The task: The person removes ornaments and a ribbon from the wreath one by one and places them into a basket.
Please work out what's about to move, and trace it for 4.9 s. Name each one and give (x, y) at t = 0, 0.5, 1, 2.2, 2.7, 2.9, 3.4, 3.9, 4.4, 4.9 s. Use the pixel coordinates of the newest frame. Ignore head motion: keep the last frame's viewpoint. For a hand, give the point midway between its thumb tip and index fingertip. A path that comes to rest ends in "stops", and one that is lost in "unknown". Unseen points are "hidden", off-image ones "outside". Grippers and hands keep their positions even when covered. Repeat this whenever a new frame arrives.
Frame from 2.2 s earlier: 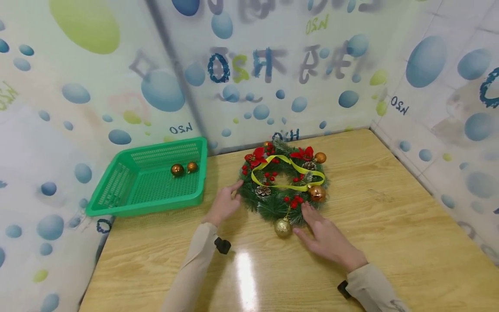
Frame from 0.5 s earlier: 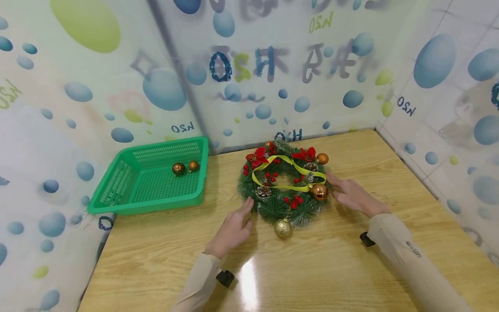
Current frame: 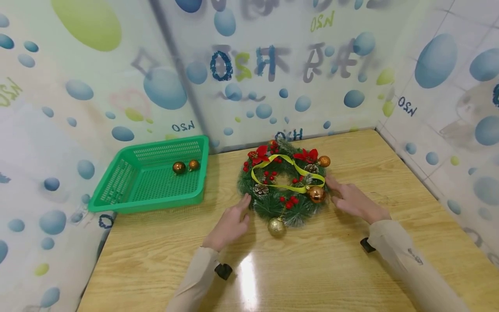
pale gold glitter ball ornament: (277, 227) (269, 227) (263, 226) (248, 220) (245, 219) (245, 219) (247, 218) (248, 217) hidden hidden
shiny copper ball ornament: (316, 194) (312, 199) (308, 201) (295, 210) (291, 212) (291, 212) (292, 211) (291, 211) (286, 212) (276, 211)
left hand: (246, 205) (244, 201) (241, 198) (237, 189) (237, 187) (234, 187) (240, 204) (242, 206) (240, 201) (237, 195)
right hand: (325, 187) (324, 194) (323, 199) (319, 214) (318, 217) (321, 214) (330, 168) (314, 168) (315, 174) (318, 183)

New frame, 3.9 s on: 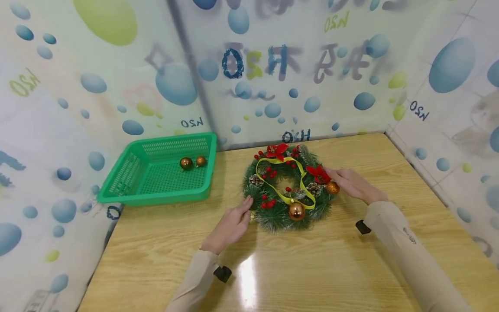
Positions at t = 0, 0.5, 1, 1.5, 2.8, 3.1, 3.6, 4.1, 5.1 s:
pale gold glitter ball ornament: (253, 216) hidden hidden hidden hidden hidden (234, 186) (233, 188) (233, 183)
shiny copper ball ornament: (296, 211) (291, 212) (281, 211) (275, 211) (261, 208) stops
left hand: (247, 204) (245, 199) (243, 194) (241, 190) (236, 181) (237, 180) (230, 180) stops
right hand: (321, 169) (322, 176) (324, 184) (325, 195) (317, 199) (317, 202) (324, 196) stops

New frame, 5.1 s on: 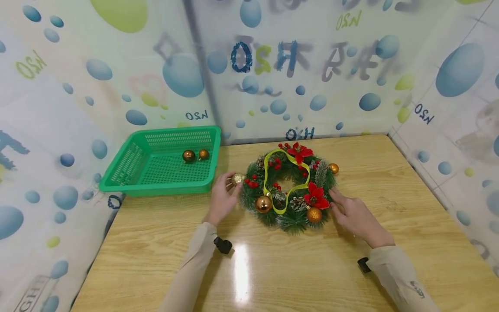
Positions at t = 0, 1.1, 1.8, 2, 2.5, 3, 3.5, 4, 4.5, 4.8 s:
pale gold glitter ball ornament: (237, 179) (238, 178) (239, 180) (238, 178) (232, 169) (215, 163) (200, 159) (186, 159) (173, 158) (166, 156)
left hand: (235, 179) (236, 176) (236, 178) (236, 176) (229, 168) (213, 162) (197, 157) (182, 156) (170, 155) (162, 152)
right hand: (327, 197) (334, 202) stops

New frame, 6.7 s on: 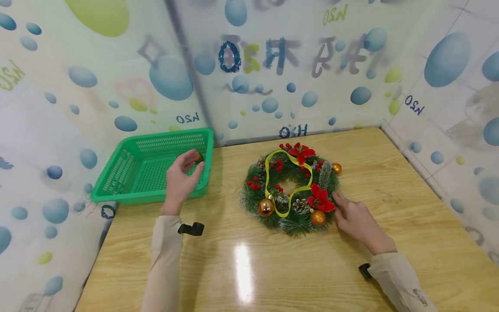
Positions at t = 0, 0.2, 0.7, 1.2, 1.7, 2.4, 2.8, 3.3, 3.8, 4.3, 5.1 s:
shiny copper ball ornament: (265, 207) (265, 207) (265, 207) (265, 207) (265, 207) (266, 206) (266, 205) (266, 194) (271, 185) (274, 180) (262, 174)
left hand: (195, 157) (203, 156) (223, 162) (243, 173) (255, 187) (262, 206) (262, 206) (262, 195) (267, 184) (269, 180) (255, 174)

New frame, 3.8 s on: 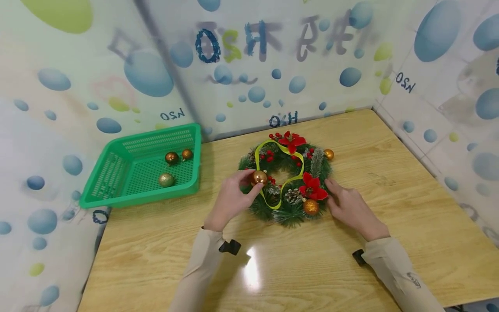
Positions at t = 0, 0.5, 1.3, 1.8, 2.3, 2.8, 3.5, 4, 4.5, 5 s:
shiny copper ball ornament: (260, 179) (262, 174) (248, 169) (228, 167) (203, 161) (183, 161) (157, 170) (145, 166) (158, 177) (158, 177)
left hand: (256, 178) (258, 174) (243, 169) (225, 167) (200, 161) (179, 161) (153, 168) (141, 165) (143, 164) (164, 161)

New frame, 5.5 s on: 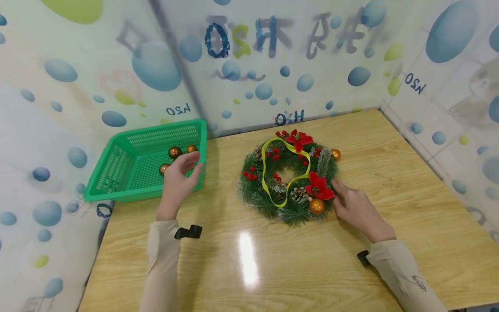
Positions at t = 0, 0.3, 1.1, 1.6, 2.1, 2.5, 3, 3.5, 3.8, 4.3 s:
left hand: (197, 160) (215, 169) (242, 192) (241, 190) (237, 185) (236, 181) (235, 179) (236, 188) (247, 201) (248, 202)
right hand: (331, 188) (330, 188) (330, 188) (327, 190) (322, 195) (320, 197) (318, 199) (334, 175) (328, 155) (323, 154)

